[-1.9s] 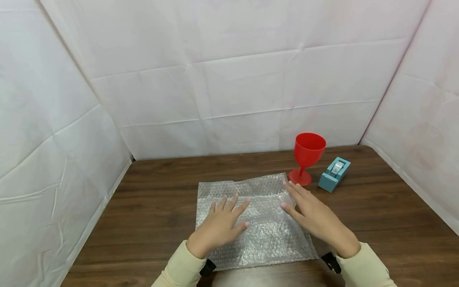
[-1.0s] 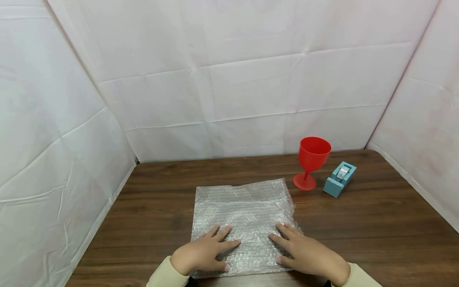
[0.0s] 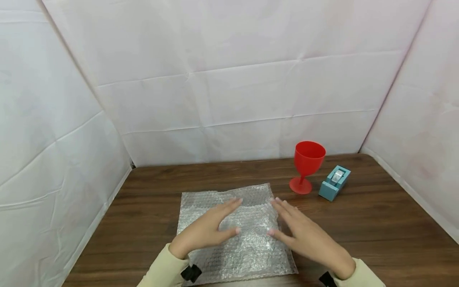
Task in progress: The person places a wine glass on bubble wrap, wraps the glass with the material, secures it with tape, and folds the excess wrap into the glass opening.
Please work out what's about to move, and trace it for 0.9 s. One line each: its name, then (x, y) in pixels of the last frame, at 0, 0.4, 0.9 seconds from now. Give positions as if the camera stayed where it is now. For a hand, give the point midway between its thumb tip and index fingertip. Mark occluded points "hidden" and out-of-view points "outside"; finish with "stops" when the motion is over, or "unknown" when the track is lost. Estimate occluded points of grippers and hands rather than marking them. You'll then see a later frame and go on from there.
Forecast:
left hand: (243, 211) (259, 173) (278, 159)
right hand: (270, 213) (310, 175) (327, 161)

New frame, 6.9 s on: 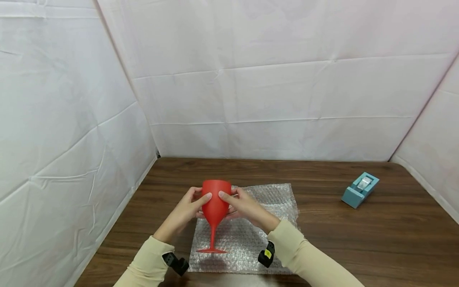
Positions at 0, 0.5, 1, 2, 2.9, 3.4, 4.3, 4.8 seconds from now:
red plastic wine glass: (215, 210) (214, 214) (213, 215) (214, 220) (217, 219) (221, 219) (226, 219) (228, 219)
left hand: (211, 191) (211, 196) (210, 198) (210, 202) (207, 196) (207, 196) (215, 199) (218, 203)
right hand: (225, 193) (224, 198) (224, 201) (223, 207) (227, 205) (233, 207) (240, 207) (242, 207)

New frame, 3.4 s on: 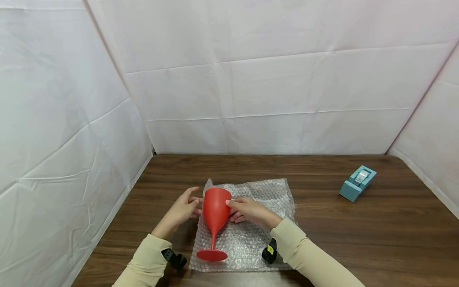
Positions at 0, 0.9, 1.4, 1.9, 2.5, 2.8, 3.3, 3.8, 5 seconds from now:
red plastic wine glass: (216, 216) (221, 216) (223, 216) (226, 217) (228, 216) (229, 217) (232, 216) (233, 216) (236, 216)
left hand: (202, 193) (210, 196) (213, 200) (216, 199) (218, 199) (220, 198) (222, 198) (224, 198) (230, 196)
right hand: (228, 203) (236, 204) (238, 204) (239, 205) (241, 204) (241, 204) (244, 202) (245, 203) (250, 203)

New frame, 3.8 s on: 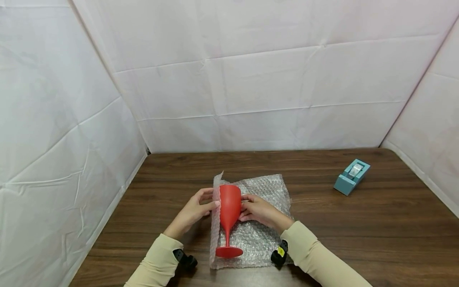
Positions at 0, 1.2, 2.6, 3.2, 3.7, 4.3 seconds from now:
red plastic wine glass: (229, 213) (232, 213) (236, 212) (238, 212) (240, 213) (242, 213)
left hand: (220, 195) (225, 193) (234, 192) (238, 190) (241, 190) (246, 189)
right hand: (241, 200) (246, 199) (250, 200) (252, 203) stops

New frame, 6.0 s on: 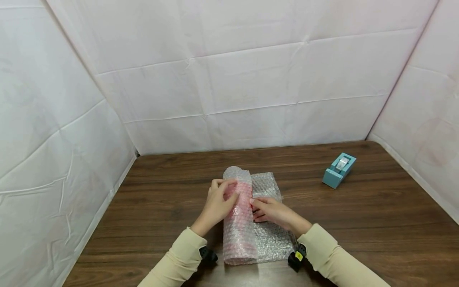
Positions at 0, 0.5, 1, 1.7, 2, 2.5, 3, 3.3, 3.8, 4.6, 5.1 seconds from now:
red plastic wine glass: (239, 211) (242, 210) (243, 211) (246, 211) (247, 211) (249, 211) (250, 211) (251, 211) (253, 211) (257, 210) (260, 210)
bubble wrap sheet: (247, 218) (249, 218) (250, 218) (252, 217) (253, 217) (254, 217) (255, 217) (256, 217) (258, 216) (262, 215) (264, 214)
left hand: (240, 186) (236, 187) (237, 188) (240, 187) (242, 187) (244, 187) (246, 187) (247, 187) (249, 185) (252, 189) (257, 191)
right hand: (251, 201) (254, 199) (257, 199) (262, 198) (263, 197) (263, 197) (265, 197) (266, 197) (268, 197) (271, 198) (273, 199)

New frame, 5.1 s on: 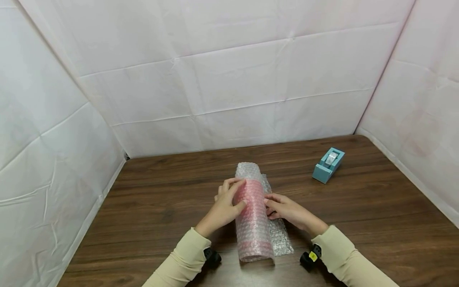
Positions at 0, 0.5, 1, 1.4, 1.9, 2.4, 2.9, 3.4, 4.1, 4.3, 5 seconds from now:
bubble wrap sheet: (255, 213) (257, 212) (258, 212) (258, 212) (257, 212) (254, 208) (252, 207) (247, 206) stops
left hand: (248, 189) (250, 189) (251, 190) (251, 189) (250, 189) (244, 187) (238, 187) (235, 182) (236, 183) stops
right hand: (264, 197) (267, 198) (267, 198) (268, 196) (267, 197) (268, 194) (263, 190) (257, 188) (251, 190) (251, 190) (255, 185)

